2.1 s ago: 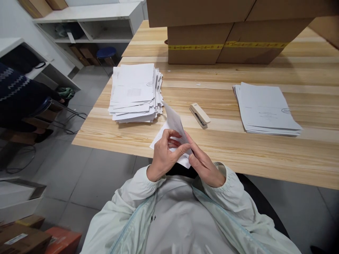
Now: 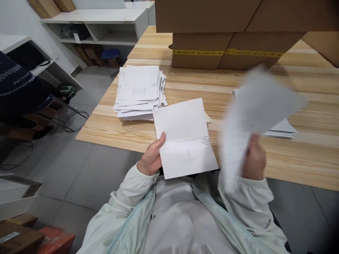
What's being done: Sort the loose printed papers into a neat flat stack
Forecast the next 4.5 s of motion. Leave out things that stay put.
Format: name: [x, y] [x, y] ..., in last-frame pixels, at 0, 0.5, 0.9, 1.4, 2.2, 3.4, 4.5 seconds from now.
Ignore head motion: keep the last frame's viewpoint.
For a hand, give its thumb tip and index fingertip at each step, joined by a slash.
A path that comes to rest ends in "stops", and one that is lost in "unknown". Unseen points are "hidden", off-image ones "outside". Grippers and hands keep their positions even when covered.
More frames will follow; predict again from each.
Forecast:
white sheets with centered text: [184, 138] [181, 140] [192, 137] [207, 119] [189, 128] [204, 173] [212, 158]
left hand: [166, 132]/[179, 130] [167, 130]/[179, 132] [164, 126]/[186, 131] [171, 128]/[172, 125] [174, 125]/[176, 124] [192, 159]/[192, 153] [198, 148]/[202, 139]

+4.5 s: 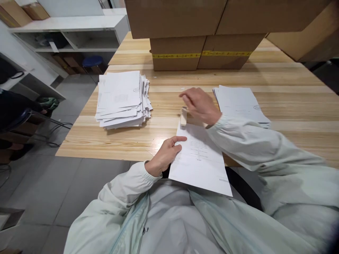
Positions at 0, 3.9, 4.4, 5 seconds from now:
white sheets with centered text: [199, 157] [239, 109] stops
left hand: [184, 149]/[188, 139] [247, 92]/[241, 76] [131, 111]/[129, 103] [131, 108]/[131, 103]
right hand: [183, 96]/[179, 98] [289, 102]/[302, 90] [176, 144]/[172, 138] [165, 143]/[160, 140]

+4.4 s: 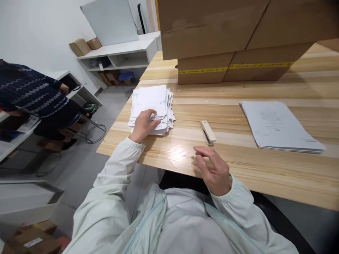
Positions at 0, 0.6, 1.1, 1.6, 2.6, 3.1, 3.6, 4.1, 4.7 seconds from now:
creased white sheets with small text block: [149, 101] [149, 101] [149, 101] [148, 100] [149, 99] [157, 108] [178, 148] [179, 155] [187, 161]
left hand: [157, 120]/[156, 113] [157, 118]/[157, 113] [153, 113]/[164, 105] [150, 114]/[158, 110] [155, 113]/[157, 113] [159, 127]/[157, 133] [184, 176]/[187, 179] [163, 148]/[165, 142] [176, 157]/[178, 152]
right hand: [199, 157]/[195, 150] [187, 154]/[183, 151] [187, 154]/[183, 152] [187, 154]/[182, 152] [186, 155]/[181, 155] [193, 150]/[190, 143] [190, 155]/[190, 143] [195, 158]/[191, 142] [202, 152]/[204, 135]

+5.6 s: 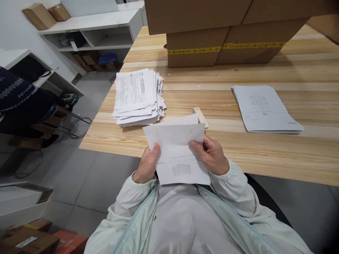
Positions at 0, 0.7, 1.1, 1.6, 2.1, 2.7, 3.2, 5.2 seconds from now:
creased white sheets with small text block: [178, 152] [179, 149] [182, 135] [183, 130] [182, 138] [223, 166] [230, 152] [279, 88]
left hand: [155, 142]/[164, 136] [159, 148]/[169, 146] [163, 134]/[164, 129] [158, 130]/[160, 127] [155, 132]/[158, 128] [213, 165]/[217, 162] [213, 156]/[220, 145] [180, 138]/[178, 129]
right hand: [192, 142]/[190, 142] [194, 141]/[204, 123] [198, 130]/[201, 125] [199, 131]/[204, 125] [187, 139]/[186, 131] [239, 148]/[239, 158] [249, 142]/[255, 146] [301, 102]/[300, 110]

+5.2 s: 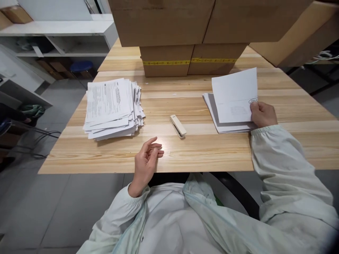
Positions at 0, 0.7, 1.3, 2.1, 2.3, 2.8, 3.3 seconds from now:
creased white sheets with small text block: [235, 97] [228, 114] stops
left hand: [159, 147]/[157, 138] [142, 140]/[144, 136] [123, 118]/[119, 109] [121, 112]/[119, 109] [107, 107]/[108, 100] [124, 115]/[120, 107] [116, 112]/[120, 110]

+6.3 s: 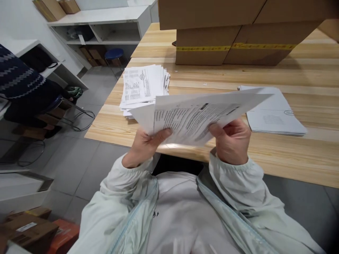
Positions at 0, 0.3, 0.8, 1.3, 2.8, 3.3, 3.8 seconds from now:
densely printed form sheets: [193, 117] [179, 116] [175, 110] [180, 102] [223, 152] [237, 154] [239, 154]
left hand: [172, 130]/[173, 123] [168, 121]/[164, 113] [163, 108]/[157, 104] [161, 114]/[159, 108] [203, 161]/[214, 161] [219, 153]/[227, 152] [216, 150]/[224, 146]
right hand: [210, 125]/[213, 121] [192, 119]/[195, 113] [187, 119]/[191, 111] [189, 117]/[194, 110] [242, 143]/[252, 159] unknown

